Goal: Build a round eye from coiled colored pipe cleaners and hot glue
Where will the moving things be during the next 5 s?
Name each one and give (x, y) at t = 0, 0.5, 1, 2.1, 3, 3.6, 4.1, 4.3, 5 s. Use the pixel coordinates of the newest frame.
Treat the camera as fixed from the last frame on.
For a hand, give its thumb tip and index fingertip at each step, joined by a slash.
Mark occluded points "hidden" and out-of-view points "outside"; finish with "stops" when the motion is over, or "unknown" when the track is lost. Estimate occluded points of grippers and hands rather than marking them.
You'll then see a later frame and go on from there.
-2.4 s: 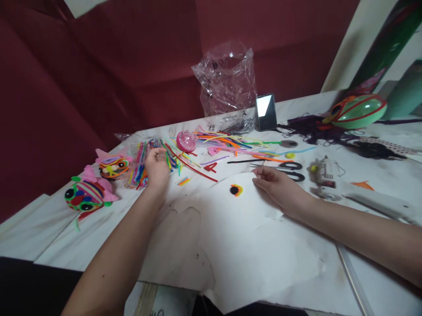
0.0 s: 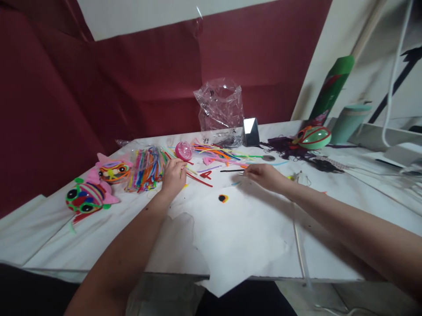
short light blue pipe cleaner piece: (236, 183) hidden hidden (224, 186) stops
left hand: (185, 168)/(188, 166) (193, 172)/(197, 172) (201, 178)/(205, 180) (225, 191)/(222, 195) (222, 187)/(221, 189) (223, 184)/(218, 189) stops
right hand: (245, 174)/(245, 178) (241, 184)/(237, 187) (237, 181)/(236, 184) (224, 184)/(225, 185) (224, 187)/(229, 195) (224, 184)/(227, 192) stops

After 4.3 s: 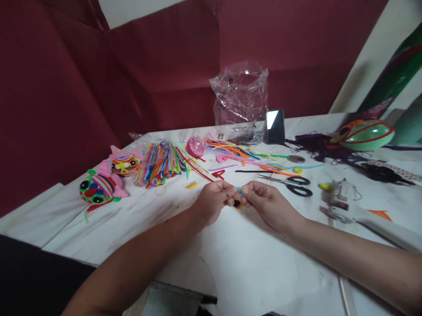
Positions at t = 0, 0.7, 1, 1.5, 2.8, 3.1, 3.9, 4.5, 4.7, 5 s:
short light blue pipe cleaner piece: (239, 190) (238, 190) (240, 191) (239, 191) (245, 202) stops
left hand: (240, 190)/(231, 193) (238, 187)/(230, 192) (239, 189)/(229, 195) (244, 198)/(238, 200) (232, 191)/(230, 197) (232, 199)/(232, 204) (233, 204)/(233, 209) (237, 206)/(243, 206) (243, 216)/(246, 212) (242, 214)/(247, 212)
right hand: (240, 189)/(243, 198) (239, 187)/(241, 196) (240, 189)/(241, 192) (242, 187)/(246, 195) (248, 200)/(256, 207) (247, 202)/(249, 204) (251, 200)/(245, 204) (256, 201)/(246, 202) (255, 200)/(246, 202) (250, 199)/(246, 202)

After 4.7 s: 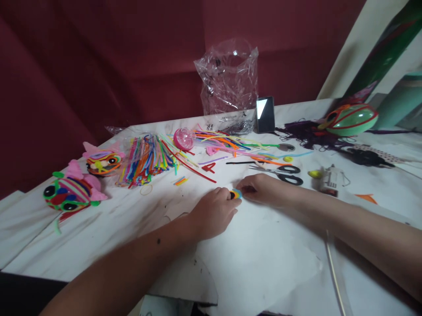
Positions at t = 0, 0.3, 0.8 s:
left hand: (235, 211)/(238, 207) (233, 209)/(239, 207) (233, 201)/(228, 202)
right hand: (247, 194)/(237, 196) (241, 192)/(237, 195) (240, 181)/(240, 184)

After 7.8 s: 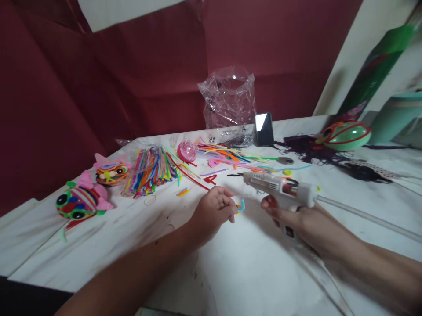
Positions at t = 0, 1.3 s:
white hot glue gun: (284, 193) (266, 198)
left hand: (237, 210)/(230, 198) (240, 208)/(236, 209)
right hand: (263, 205)/(265, 207) (245, 207)/(247, 209)

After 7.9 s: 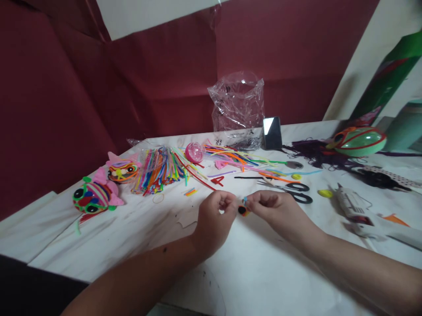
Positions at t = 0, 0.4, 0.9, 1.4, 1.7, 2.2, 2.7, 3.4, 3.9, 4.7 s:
short light blue pipe cleaner piece: (245, 201) (247, 208) (245, 205) (255, 209) (252, 213) (250, 209) stops
left hand: (232, 204)/(235, 202) (241, 204)/(243, 205) (239, 207)/(238, 208) (232, 196)/(230, 189) (237, 211)/(240, 208) (239, 216)/(242, 214) (237, 219)/(241, 212) (252, 231)/(254, 229) (252, 232)/(253, 231) (251, 234)/(246, 238)
right hand: (245, 203)/(247, 211) (251, 206)/(250, 207) (248, 206)/(249, 207) (257, 210)/(265, 214) (259, 214)/(263, 219) (257, 211)/(257, 212) (255, 207)/(249, 210) (254, 208)/(247, 211) (255, 206)/(247, 204) (259, 206)/(250, 211)

